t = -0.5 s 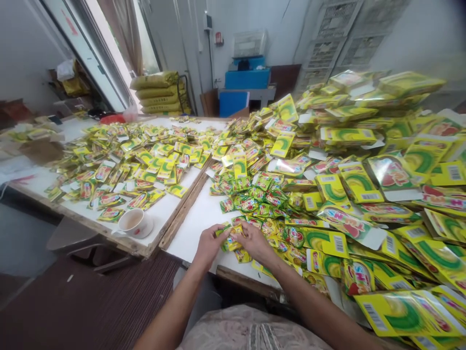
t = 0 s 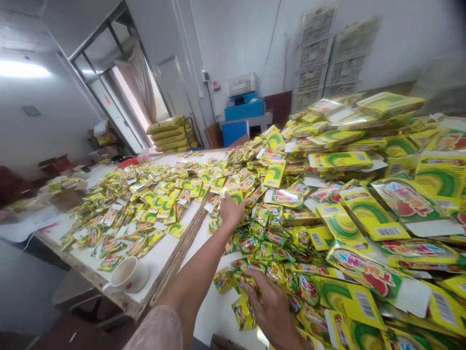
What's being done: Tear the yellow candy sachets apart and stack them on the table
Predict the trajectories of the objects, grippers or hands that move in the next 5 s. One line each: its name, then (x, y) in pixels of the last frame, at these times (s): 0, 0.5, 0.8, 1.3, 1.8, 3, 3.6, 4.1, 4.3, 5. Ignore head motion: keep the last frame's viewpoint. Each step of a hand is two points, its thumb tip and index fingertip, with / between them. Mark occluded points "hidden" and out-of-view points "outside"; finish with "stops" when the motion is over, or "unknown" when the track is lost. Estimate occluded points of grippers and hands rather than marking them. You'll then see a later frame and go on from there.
yellow-green candy box: (235, 195) (227, 203) (228, 276) (217, 313) (213, 324) (204, 323) (204, 323) (205, 332) (206, 332) (204, 335)
small bunch of yellow and green candy sachets: (245, 279) (252, 279) (258, 256) (240, 283) (235, 288) (219, 286) (218, 289) (217, 294) stops
left hand: (247, 201)/(231, 194) (234, 204)/(233, 204) (233, 286)/(232, 274) (219, 304)/(223, 289) (217, 311)/(222, 295) (194, 321)/(208, 285) (206, 311)/(213, 290) (206, 317)/(212, 295) (207, 319)/(214, 296) (205, 319)/(213, 300)
right hand: (249, 284)/(242, 273) (253, 279)/(247, 270) (255, 258)/(254, 250) (241, 281)/(241, 274) (235, 286)/(233, 279) (210, 277)/(211, 270) (215, 282)/(221, 272) (213, 293)/(217, 287) (218, 297)/(221, 289) (221, 309)/(212, 288)

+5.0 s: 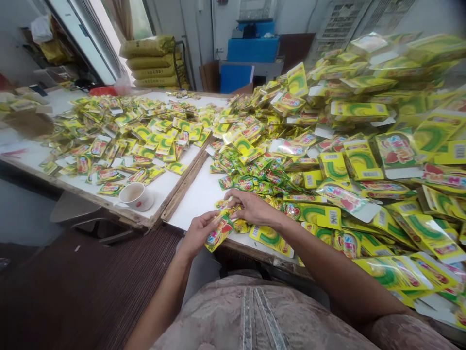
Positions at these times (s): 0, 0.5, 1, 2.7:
yellow-green candy box: (218, 232) (216, 231) (216, 228) (170, 162)
left hand: (222, 222)/(224, 213) (218, 220)/(221, 213) (216, 219)/(218, 211) (188, 166)/(175, 156)
right hand: (233, 218)/(225, 204) (229, 211)/(227, 214) (231, 210)/(228, 215) (246, 201)/(246, 193)

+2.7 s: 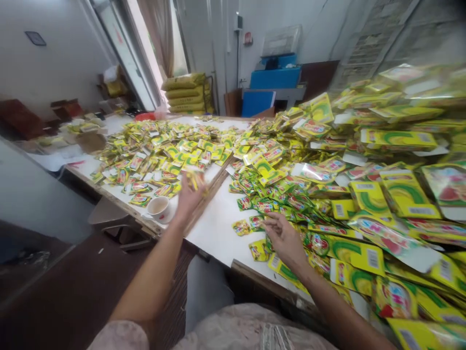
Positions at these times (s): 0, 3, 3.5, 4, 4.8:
small bunch of yellow and green candy sachets: hidden (246, 249) (245, 247) (240, 239) (258, 230)
left hand: (209, 186)/(198, 176) (244, 241)/(242, 243) (244, 241)/(241, 243) (241, 230)/(238, 232) (257, 225)/(255, 227)

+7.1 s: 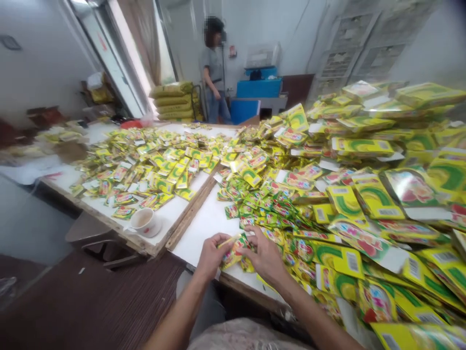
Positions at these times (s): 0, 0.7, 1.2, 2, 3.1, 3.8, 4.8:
yellow-green candy box: (233, 251) (236, 246) (236, 241) hidden hidden hidden hidden
yellow-green candy box: (278, 282) (278, 282) (278, 282) (278, 282) (278, 282) (278, 282) (230, 247)
small bunch of yellow and green candy sachets: hidden hidden hidden (236, 239) (240, 236) (262, 239) (278, 243)
left hand: (236, 242)/(234, 242) (243, 251)/(240, 242) (234, 232)/(229, 229) (240, 243)/(233, 238) (237, 232)/(235, 231) (267, 246)/(254, 236) (233, 254)/(229, 233)
right hand: (243, 246)/(245, 230) (245, 237)/(246, 224) (263, 237)/(263, 225) (258, 252)/(256, 251) (243, 233)/(244, 229) unknown

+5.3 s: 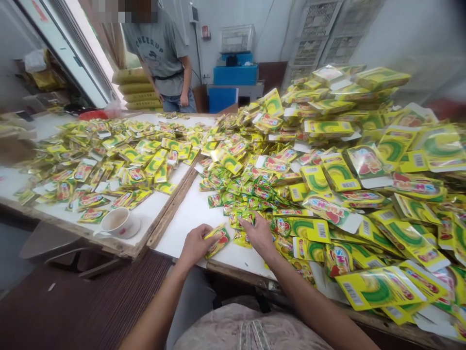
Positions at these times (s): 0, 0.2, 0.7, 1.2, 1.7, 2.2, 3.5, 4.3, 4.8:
small bunch of yellow and green candy sachets: (243, 220) (239, 224) (235, 227) (234, 231) hidden hidden hidden hidden hidden
small green candy sachet: hidden hidden hidden hidden hidden hidden (227, 210) (229, 221) hidden
small yellow candy sachet: hidden hidden hidden hidden hidden hidden (242, 237) (242, 237) (244, 224)
left hand: (221, 235)/(214, 235) (222, 235)/(216, 233) (225, 234)/(223, 227) (222, 236)/(221, 232) (224, 236)/(222, 232) (226, 237)/(224, 230) (212, 226)/(210, 223) (216, 232)/(213, 228) (212, 232)/(209, 230)
right hand: (239, 216)/(243, 212) (236, 224)/(234, 217) (235, 224)/(229, 213) (234, 236)/(234, 217) (231, 239)/(229, 217) (232, 238)/(228, 215) (230, 208)/(235, 215) (232, 221)/(236, 222) (239, 225)/(243, 225)

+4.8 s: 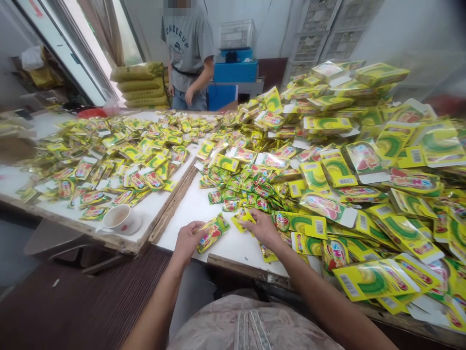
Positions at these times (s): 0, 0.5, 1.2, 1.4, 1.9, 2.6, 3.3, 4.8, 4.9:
yellow-green candy box: (213, 233) (215, 232) (215, 231) (217, 231) (213, 233) (218, 232) (221, 244) hidden hidden
small yellow candy sachet: (242, 220) (235, 209) (228, 215) (229, 218) hidden hidden hidden hidden hidden
left hand: (212, 228)/(208, 226) (212, 227)/(210, 223) (217, 227)/(215, 220) (218, 226)/(215, 220) (216, 226)/(213, 222) (224, 240)/(223, 231) (231, 241)/(228, 239) (209, 154)/(196, 142) (226, 159)/(221, 152)
right hand: (238, 220)/(242, 220) (236, 211)/(235, 207) (228, 220)/(226, 206) (227, 218)/(228, 201) (219, 230)/(223, 206) (221, 228)/(224, 206) (227, 235)/(217, 212) unknown

